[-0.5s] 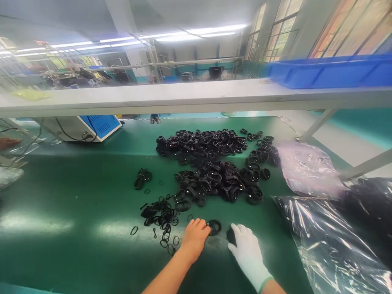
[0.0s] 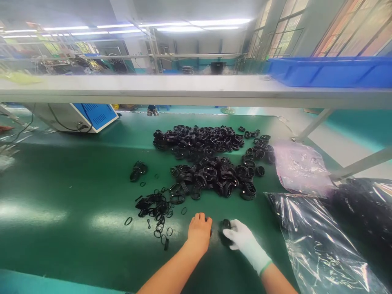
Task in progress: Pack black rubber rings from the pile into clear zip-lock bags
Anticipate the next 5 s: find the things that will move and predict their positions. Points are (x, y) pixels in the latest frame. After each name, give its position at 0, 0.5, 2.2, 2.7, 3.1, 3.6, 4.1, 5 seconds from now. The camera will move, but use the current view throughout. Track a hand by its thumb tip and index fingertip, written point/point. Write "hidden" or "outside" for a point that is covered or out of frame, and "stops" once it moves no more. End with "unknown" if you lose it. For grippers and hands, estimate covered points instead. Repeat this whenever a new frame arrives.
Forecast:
small bundle of black rubber rings: (209, 228) (222, 232) hidden hidden hidden hidden hidden hidden
small bundle of black rubber rings: (177, 199) (177, 199) (177, 199) (200, 212) (214, 232) hidden hidden hidden
small bundle of black rubber rings: hidden hidden hidden (178, 198) (178, 198) (178, 198) (214, 233) (204, 233)
left hand: (208, 240)/(211, 222) (224, 249)/(223, 218) (207, 225)/(207, 223) (202, 209)/(197, 213) (220, 231)/(217, 239) (177, 200)/(181, 200) (213, 250)/(216, 221) (205, 248)/(206, 219)

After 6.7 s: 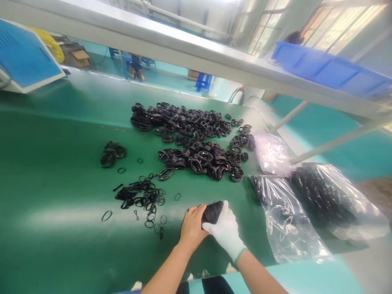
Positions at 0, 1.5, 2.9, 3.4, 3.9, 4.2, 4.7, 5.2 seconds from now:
stack of black rubber rings: (212, 214) (325, 279) (289, 215) (287, 220) (284, 214) (281, 209) (280, 205) hidden
clear zip-lock bag of rings: (284, 216) (297, 212) (295, 212) (294, 214) (296, 214) (290, 213) (288, 212) (286, 212)
left hand: (207, 229)/(206, 205) (291, 237)/(287, 239) (276, 224)/(281, 216) unknown
right hand: (209, 221)/(228, 202) (329, 289)/(313, 247) (280, 222)/(294, 209) (283, 227)/(299, 213) (281, 220)/(293, 210) (278, 213)/(289, 206) (282, 218)/(286, 208) unknown

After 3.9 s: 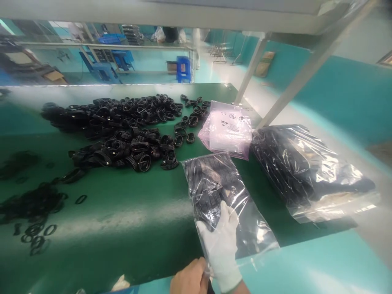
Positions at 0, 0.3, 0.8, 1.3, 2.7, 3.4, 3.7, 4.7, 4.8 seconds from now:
stack of black rubber rings: (209, 209) (207, 203) (206, 197) hidden (215, 190) (211, 188) (214, 189) hidden hidden
clear zip-lock bag of rings: (225, 207) (223, 206) (220, 205) (220, 205) (220, 203) (219, 200) (218, 199) (217, 205) (217, 205)
small bundle of black rubber rings: hidden hidden hidden hidden hidden hidden hidden (157, 165) (154, 175)
right hand: (202, 218)/(224, 202) (200, 210)/(221, 196) (204, 216)/(214, 201) unknown

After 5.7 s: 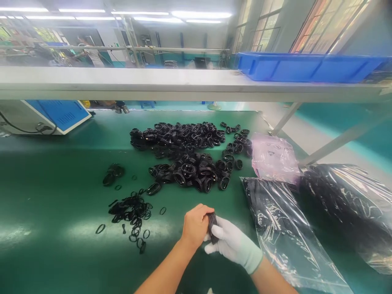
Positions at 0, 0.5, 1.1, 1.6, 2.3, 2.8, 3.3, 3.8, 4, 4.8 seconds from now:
small bundle of black rubber rings: (213, 227) (207, 228) (214, 216) (200, 231) (197, 230) (196, 231) (196, 233) (194, 230) (194, 229) (194, 224)
left hand: (204, 216)/(216, 212) (205, 217)/(210, 216) (208, 213)/(213, 208) (205, 216)/(207, 216) (204, 228)/(199, 230) (203, 226)/(199, 232) (195, 225)/(203, 223) (196, 220)/(204, 219) (196, 220)/(204, 219) (195, 214)/(201, 209)
right hand: (217, 230)/(208, 223) (216, 222)/(204, 225) (219, 225)/(207, 212) (208, 227)/(200, 223) (202, 237)/(197, 227) (202, 235)/(196, 229) (201, 242)/(196, 231) (200, 237)/(195, 225) (199, 240)/(194, 223) (204, 219)/(199, 217)

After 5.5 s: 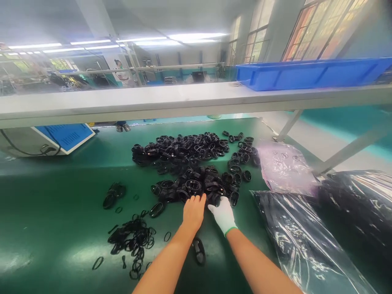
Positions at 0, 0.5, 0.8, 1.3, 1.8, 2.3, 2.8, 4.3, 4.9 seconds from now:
stack of black rubber rings: (214, 199) (224, 227) (227, 228) (224, 254) (225, 252) (224, 250) (223, 249) stops
small bundle of black rubber rings: (199, 252) (199, 252) (199, 252) (199, 252) (211, 252) (220, 253) hidden hidden hidden
small bundle of black rubber rings: hidden hidden (181, 215) (181, 215) (181, 215) (181, 215) (181, 215) (202, 257) (204, 257)
left hand: (199, 204)/(205, 195) (209, 234)/(213, 223) (231, 242)/(229, 229) (215, 248)/(227, 242) (202, 267)/(200, 238) (224, 272)/(219, 234) (204, 226)/(212, 214) (192, 263)/(203, 251) (208, 269)/(197, 241)
right hand: (211, 204)/(217, 194) (242, 231)/(228, 213) (243, 240)/(239, 227) (225, 272)/(217, 247) (223, 250)/(223, 242) (226, 249)/(222, 239) (223, 254)/(225, 236) (219, 257)/(221, 247) (220, 257)/(221, 246)

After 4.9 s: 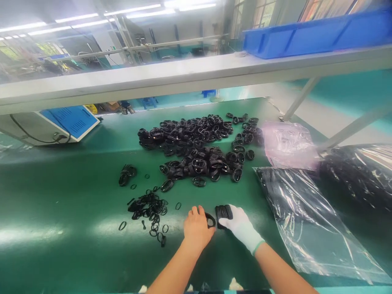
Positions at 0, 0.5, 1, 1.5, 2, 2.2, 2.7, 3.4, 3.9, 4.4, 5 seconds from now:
stack of black rubber rings: (224, 216) (221, 218) (221, 218) (220, 218) (219, 216) (220, 217) (217, 219) (212, 215) (262, 232) (329, 267) (324, 231)
clear zip-lock bag of rings: (303, 219) (303, 219) (303, 219) (303, 219) (303, 219) (303, 219) (303, 219) (303, 219) (303, 219) (310, 206) (312, 210)
left hand: (213, 229)/(203, 210) (211, 232)/(214, 207) (214, 233)/(214, 208) (215, 235)/(212, 207) (193, 218)/(201, 213) (205, 237)/(206, 211) (211, 238)/(208, 210) (205, 229)/(206, 209) (243, 233)/(243, 213) (312, 244)/(315, 248) (334, 258)/(334, 260)
right hand: (224, 220)/(224, 213) (223, 220)/(225, 213) (222, 217)/(225, 211) (220, 222)/(227, 211) (218, 221)/(225, 211) (218, 221)/(226, 211) (220, 221)/(228, 208) (209, 217)/(228, 203) (255, 240)/(276, 223) (342, 286)/(329, 242) (322, 235)/(347, 222)

